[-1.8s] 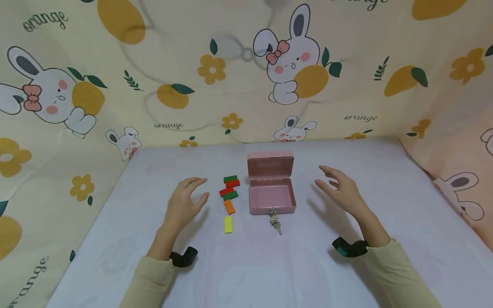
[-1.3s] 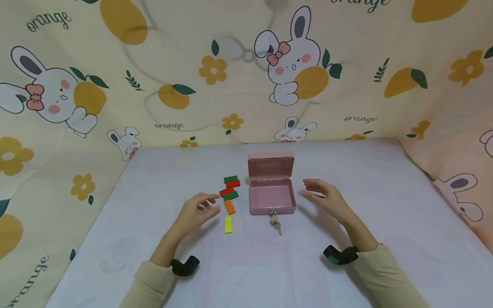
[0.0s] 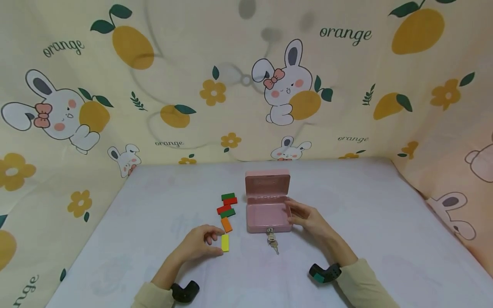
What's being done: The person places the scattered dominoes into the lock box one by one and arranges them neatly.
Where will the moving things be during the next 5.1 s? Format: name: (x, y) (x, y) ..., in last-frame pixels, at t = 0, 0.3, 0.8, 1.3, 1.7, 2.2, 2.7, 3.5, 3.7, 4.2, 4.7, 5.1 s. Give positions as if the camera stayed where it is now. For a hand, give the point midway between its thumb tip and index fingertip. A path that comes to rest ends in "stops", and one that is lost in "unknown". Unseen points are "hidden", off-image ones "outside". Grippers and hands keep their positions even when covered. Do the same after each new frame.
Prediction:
yellow domino: (226, 243) (226, 243) (225, 240) (232, 229) (237, 226) (245, 219) (251, 213) (264, 210) (267, 210) (275, 210) (281, 211) (283, 211)
left hand: (229, 243) (228, 243) (228, 240) (234, 231) (240, 227) (248, 221) (254, 216) (266, 212) (269, 212) (278, 213) (283, 213) (286, 212)

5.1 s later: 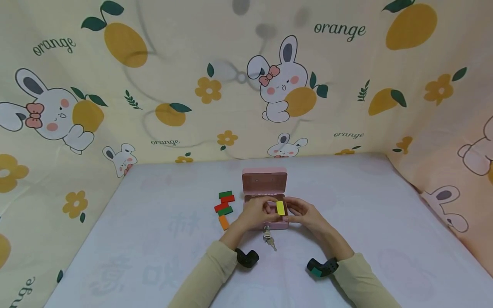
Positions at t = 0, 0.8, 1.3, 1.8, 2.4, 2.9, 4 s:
left hand: (283, 209) (285, 210) (285, 211) (284, 209) (280, 207) (275, 207) (258, 208)

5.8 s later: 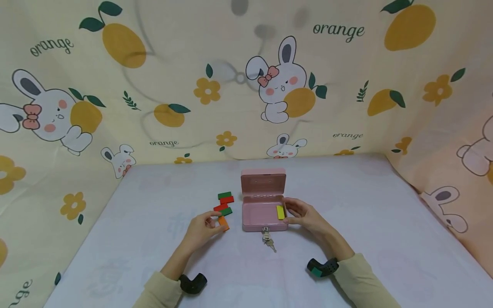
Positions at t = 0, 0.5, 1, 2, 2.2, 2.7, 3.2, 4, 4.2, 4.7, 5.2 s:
orange domino: (223, 223) (223, 223) (223, 224) (225, 221) (225, 220) (230, 213) (236, 210) (249, 209) (252, 209) (260, 208) (268, 208)
left hand: (229, 222) (225, 225) (225, 225) (227, 224) (228, 222) (233, 215) (239, 212) (252, 211) (255, 210) (263, 209) (272, 209)

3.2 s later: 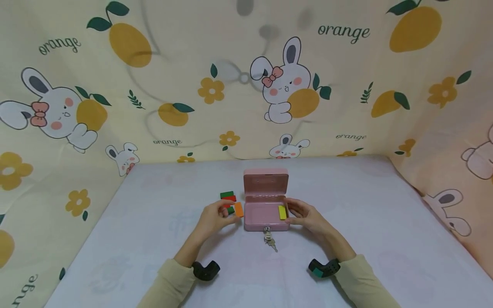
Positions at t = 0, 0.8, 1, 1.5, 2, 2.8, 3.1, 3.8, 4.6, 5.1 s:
orange domino: (239, 210) (252, 209) (254, 209) (262, 208) (271, 207) (277, 210) stops
left hand: (241, 212) (254, 211) (257, 210) (265, 209) (274, 209) stops

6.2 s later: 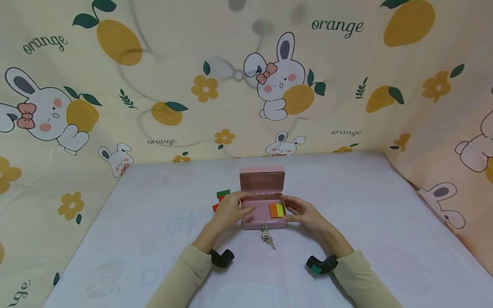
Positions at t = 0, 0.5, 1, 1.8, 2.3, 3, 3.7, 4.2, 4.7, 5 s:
left hand: (260, 202) (252, 201) (244, 203) (232, 209) (228, 210) (228, 211) (230, 214) (227, 214) (231, 217) (231, 217)

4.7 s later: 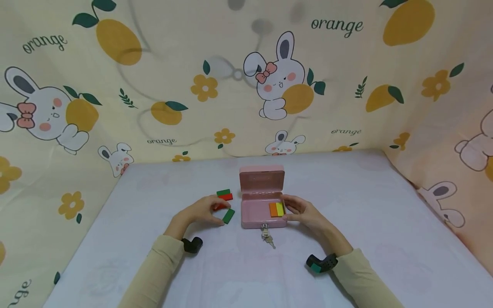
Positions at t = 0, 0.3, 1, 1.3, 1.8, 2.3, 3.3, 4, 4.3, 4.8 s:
green domino: (229, 216) (229, 216) (229, 216) (229, 214) (231, 213) (234, 210) (243, 206) (248, 206) (252, 208) (255, 209)
left hand: (231, 216) (231, 216) (231, 216) (232, 215) (234, 212) (236, 210) (246, 207) (252, 207) (254, 209) (258, 210)

